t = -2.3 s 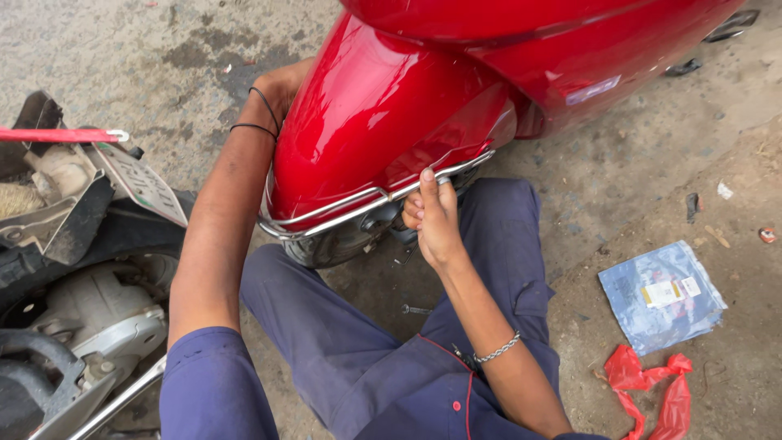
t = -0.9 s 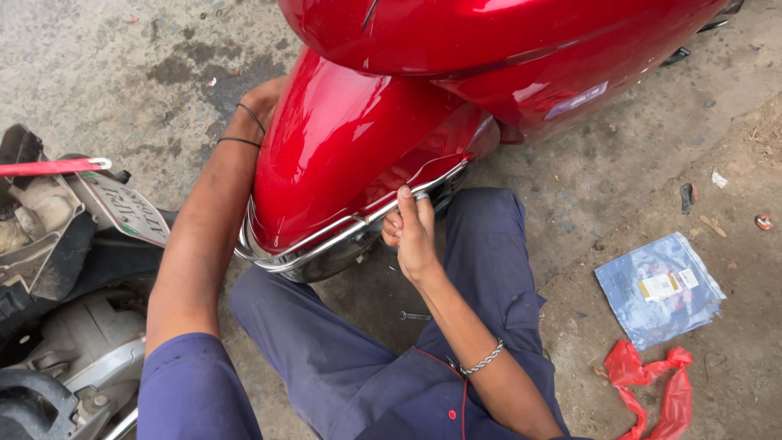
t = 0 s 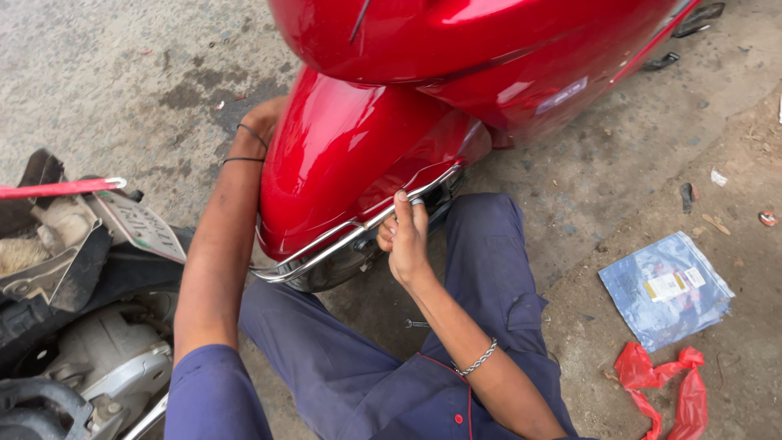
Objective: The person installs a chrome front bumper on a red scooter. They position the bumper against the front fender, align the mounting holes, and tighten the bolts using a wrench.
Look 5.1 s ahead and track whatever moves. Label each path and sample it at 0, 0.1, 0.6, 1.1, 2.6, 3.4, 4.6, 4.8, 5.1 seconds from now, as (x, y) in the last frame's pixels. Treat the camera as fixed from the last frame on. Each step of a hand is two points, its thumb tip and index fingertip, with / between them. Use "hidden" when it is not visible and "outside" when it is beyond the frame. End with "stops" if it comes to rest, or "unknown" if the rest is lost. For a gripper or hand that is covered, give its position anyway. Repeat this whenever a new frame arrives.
chrome bumper guard: (330, 249) (335, 247) (335, 240) (333, 239) (343, 242) (374, 270) (393, 285) (399, 284) (408, 263)
left hand: (324, 89)/(337, 91) (327, 86)/(342, 84) (335, 75)/(341, 73) (275, 129)/(297, 129) (268, 154)/(299, 139) (299, 141)/(322, 144) (298, 211)/(318, 205) (293, 247)/(314, 215) (307, 256)/(318, 223)
right hand: (401, 192)/(395, 206) (402, 193)/(396, 208) (413, 184)/(404, 209) (420, 173)/(410, 202) (422, 181)/(421, 205) (455, 186)/(455, 211) (479, 178)/(478, 207) (481, 178)/(478, 205) (485, 162)/(481, 189)

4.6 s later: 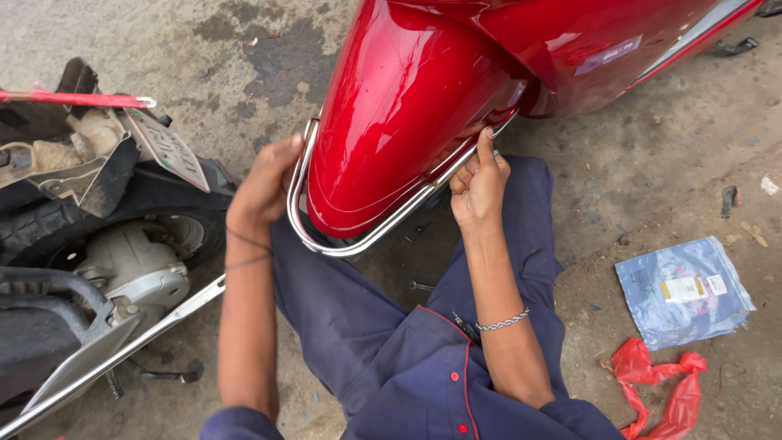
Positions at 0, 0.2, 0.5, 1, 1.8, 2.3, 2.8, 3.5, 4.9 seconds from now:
chrome bumper guard: (386, 225) (391, 223) (403, 204) (406, 186) (415, 190) (430, 198) (442, 193) (429, 189) (414, 208)
left hand: (301, 137)/(324, 136) (292, 170)/(317, 144) (305, 181)/(321, 153) (297, 173)/(320, 144) (310, 172)/(328, 147) (326, 182)/(344, 154) (337, 179)/(354, 152) (324, 171)/(342, 144) (311, 188)/(333, 159)
right hand: (488, 128)/(482, 158) (491, 128)/(482, 156) (498, 112)/(489, 140) (501, 102)/(488, 123) (515, 107)/(509, 139) (530, 120)/(533, 145) (551, 108)/(542, 133) (527, 111)/(535, 135) (527, 127)/(524, 148)

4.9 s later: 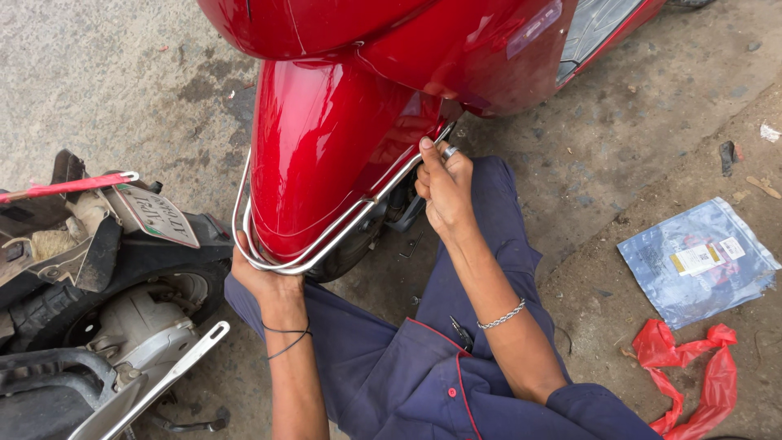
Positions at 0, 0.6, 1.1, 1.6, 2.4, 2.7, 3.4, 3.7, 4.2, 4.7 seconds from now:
chrome bumper guard: (338, 237) (337, 229) (340, 227) (344, 228) (345, 219) (345, 215) (341, 198) (334, 194) (334, 200) (328, 180)
left hand: (239, 235)/(258, 203) (238, 231)/(255, 200) (238, 228)/(255, 197) (241, 229)/(256, 198) (242, 221)/(257, 191) (241, 216)/(255, 186) (236, 193)/(251, 166) (230, 187)/(245, 162) (227, 194)/(243, 167) (224, 175)/(238, 151)
right hand: (427, 139)/(430, 160) (421, 139)/(426, 157) (485, 174)/(472, 162) (456, 133)/(456, 117) (446, 120)/(451, 107) (448, 116)/(451, 102) (439, 96)/(441, 92) (436, 79)/(433, 102) (431, 94)/(434, 99) (427, 75)/(425, 87)

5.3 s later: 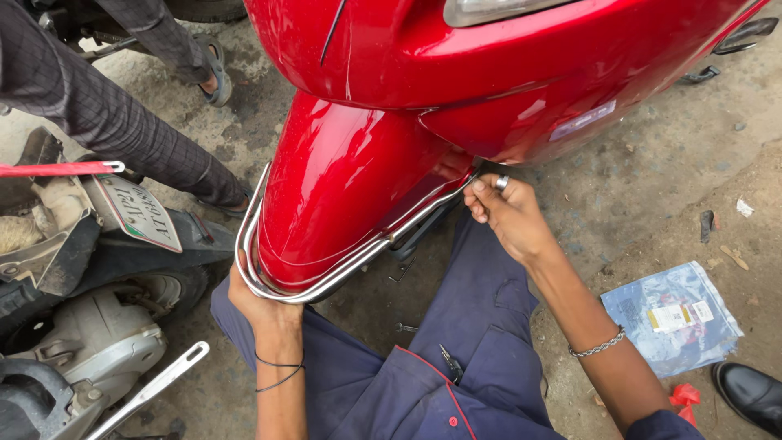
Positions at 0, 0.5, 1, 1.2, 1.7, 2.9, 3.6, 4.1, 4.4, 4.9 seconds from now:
chrome bumper guard: (351, 266) (343, 239) (336, 230) (342, 230) (338, 250) (343, 272) (336, 272) stops
L-shaped Allen key: hidden hidden hidden hidden (390, 272) (390, 272) (387, 279) (396, 288) stops
left hand: (239, 252)/(257, 222) (229, 221)/(248, 198) (223, 216)/(241, 197) (227, 218)/(246, 195) (232, 233)/(250, 206) (228, 258)/(247, 234) stops
right hand: (476, 184)/(469, 193) (458, 154)/(460, 159) (456, 144)/(453, 156) (463, 144)/(460, 156) (466, 169)/(463, 176) (418, 276)/(414, 276) (390, 284)/(388, 278) (395, 301)/(395, 296) (397, 318)/(396, 303) (392, 309)/(395, 301)

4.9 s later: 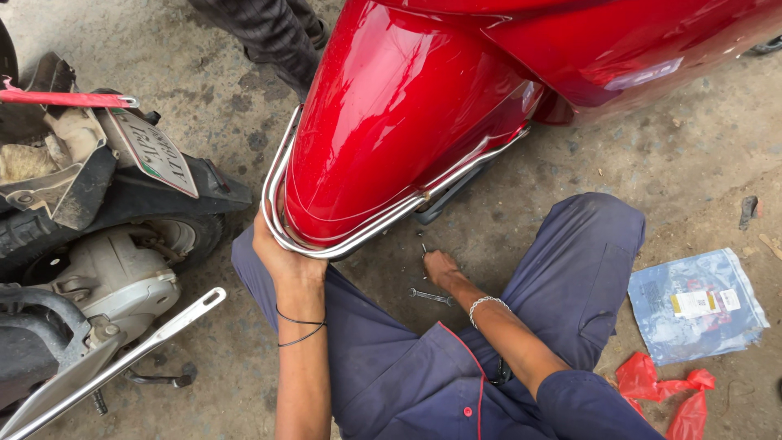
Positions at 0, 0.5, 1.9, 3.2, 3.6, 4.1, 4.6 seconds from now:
chrome bumper guard: (379, 225) (383, 229) (385, 227) (388, 236) (387, 238) (390, 235) (392, 233)
L-shaped Allen key: (425, 249) hidden (543, 151) (553, 173) (554, 174) (552, 171) (554, 161)
left hand: (264, 200)/(285, 175) (267, 204)/(287, 178) (268, 200)/(288, 172) (269, 211)/(290, 183) (270, 214)/(293, 183) (273, 213)/(293, 181) (277, 209)/(295, 180)
right hand: (422, 270)/(425, 262) (426, 281)/(427, 266) (557, 167)/(560, 150) (604, 175)/(569, 180) (605, 181)/(566, 182) (582, 197)/(565, 178) (574, 177)/(550, 175)

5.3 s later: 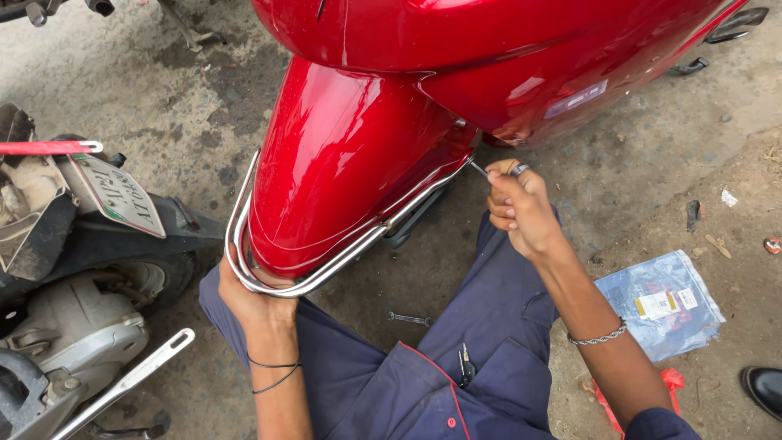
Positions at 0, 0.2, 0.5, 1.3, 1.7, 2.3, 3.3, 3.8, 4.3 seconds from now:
chrome bumper guard: (346, 258) (345, 258) (345, 253) (346, 232) (351, 238) (352, 235) (342, 230) (322, 234) (321, 242)
L-shaped Allen key: (481, 170) (496, 183) (479, 162) (472, 140) (489, 159) (494, 164) (491, 157) (469, 164) (454, 186)
left hand: (230, 243)/(248, 213) (228, 243)/(245, 214) (230, 237)/(247, 207) (286, 258)/(307, 232) (477, 159)/(486, 146) (472, 151)/(482, 144) (467, 143)/(475, 136) (447, 147)/(453, 141) (433, 157)/(440, 153)
right hand: (495, 177)/(493, 176) (482, 195)/(483, 168) (482, 174)/(480, 152) (483, 142)/(470, 145) (508, 140)/(491, 150) (504, 178)/(515, 152) (495, 188)/(507, 154) (484, 192)/(485, 165) (486, 183)/(467, 192)

